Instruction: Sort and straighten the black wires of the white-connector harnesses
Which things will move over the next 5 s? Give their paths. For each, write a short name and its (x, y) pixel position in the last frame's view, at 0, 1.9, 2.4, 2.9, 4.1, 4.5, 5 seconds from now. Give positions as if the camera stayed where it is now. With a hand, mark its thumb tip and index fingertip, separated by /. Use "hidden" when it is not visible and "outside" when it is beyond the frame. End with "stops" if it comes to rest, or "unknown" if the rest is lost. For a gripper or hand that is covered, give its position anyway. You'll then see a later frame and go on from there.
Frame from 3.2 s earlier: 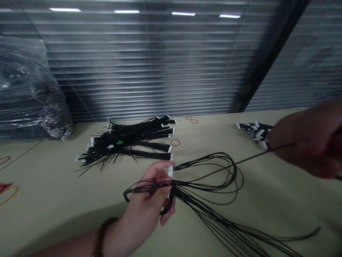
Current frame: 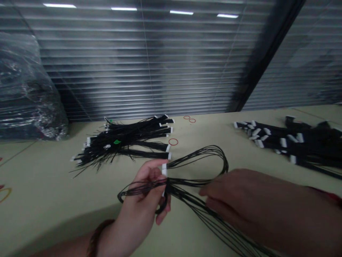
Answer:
black wire harness with white connectors: (169, 182) (169, 179) (171, 181) (171, 182) (174, 192) (180, 201) (182, 204)
left hand: (169, 178)/(168, 167) (169, 175)/(167, 165) (170, 176)/(169, 166) (170, 177)/(169, 166) (174, 185)/(174, 175) (179, 187)/(181, 183) (177, 191)/(183, 186)

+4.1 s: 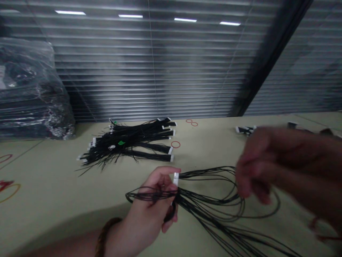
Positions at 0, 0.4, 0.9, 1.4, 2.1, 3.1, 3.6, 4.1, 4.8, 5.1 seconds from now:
black wire harness with white connectors: (178, 192) (184, 201) (185, 204) (175, 185) (180, 198) (181, 196) (179, 190) (179, 191) (182, 200) (185, 204)
left hand: (178, 186)/(178, 177) (182, 188)/(184, 184) (181, 192)/(186, 187) (174, 180)/(173, 170) (179, 184)/(178, 179) (180, 185)/(178, 179) (178, 187)/(179, 174) (178, 188)/(178, 176) (185, 196)/(183, 184) (188, 197)/(184, 188)
right hand: (241, 159)/(242, 170) (207, 192)/(205, 203) (206, 194)/(201, 206) (239, 203)/(237, 214) (191, 203)/(191, 215) (201, 196)/(195, 206) unknown

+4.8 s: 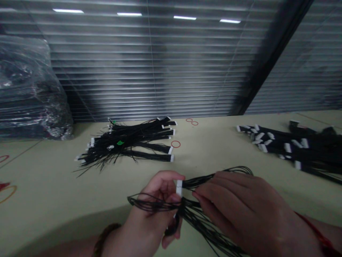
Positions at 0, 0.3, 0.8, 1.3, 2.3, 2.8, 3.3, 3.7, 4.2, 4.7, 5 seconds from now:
black wire harness with white connectors: (182, 203) (186, 207) (181, 197) (182, 198) (183, 200) (180, 193) (180, 194) (181, 197) (182, 200) stops
left hand: (186, 198)/(183, 186) (189, 200)/(184, 190) (181, 189)/(180, 182) (182, 190)/(179, 182) (183, 192)/(182, 184) (179, 191)/(178, 178) (180, 189)/(179, 179) (179, 187)/(179, 181) (183, 187)/(183, 184) (179, 186)/(180, 181) (181, 188)/(182, 182)
right hand: (205, 198)/(199, 202) (204, 200)/(199, 209) (222, 219)/(219, 240) (205, 213)/(197, 220) (201, 204)/(194, 210) unknown

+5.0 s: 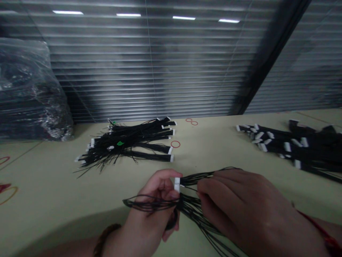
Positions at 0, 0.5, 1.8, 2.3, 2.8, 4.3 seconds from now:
black wire harness with white connectors: (181, 198) (185, 207) (175, 194) (173, 186) stops
left hand: (180, 187)/(181, 181) (187, 195)/(189, 192) (175, 187)/(174, 176) (172, 185)/(171, 169) (173, 185)/(171, 171) (173, 182)/(170, 171)
right hand: (204, 192)/(204, 203) (201, 197)/(202, 210) (196, 204)/(194, 217) unknown

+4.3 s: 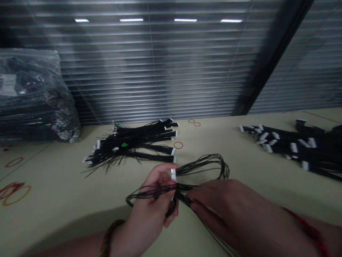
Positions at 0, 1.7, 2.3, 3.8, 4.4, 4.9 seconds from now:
black wire harness with white connectors: (177, 188) (179, 188) (184, 199) (178, 190) (177, 189) (178, 192)
left hand: (177, 182)/(174, 172) (178, 183)/(175, 174) (182, 187)/(184, 183) (179, 185)/(175, 174) (179, 185)/(174, 172) (179, 185)/(175, 175)

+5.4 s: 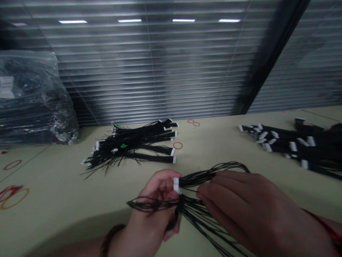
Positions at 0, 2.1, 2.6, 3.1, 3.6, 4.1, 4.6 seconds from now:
black wire harness with white connectors: (181, 198) (180, 190) (178, 191) (184, 201) (188, 207) (180, 193) (176, 192)
left hand: (180, 187)/(179, 181) (180, 186)/(177, 176) (180, 189)/(175, 176) (183, 190)/(182, 184) (172, 182)/(178, 182) (182, 190)/(178, 176) (178, 185)/(173, 173)

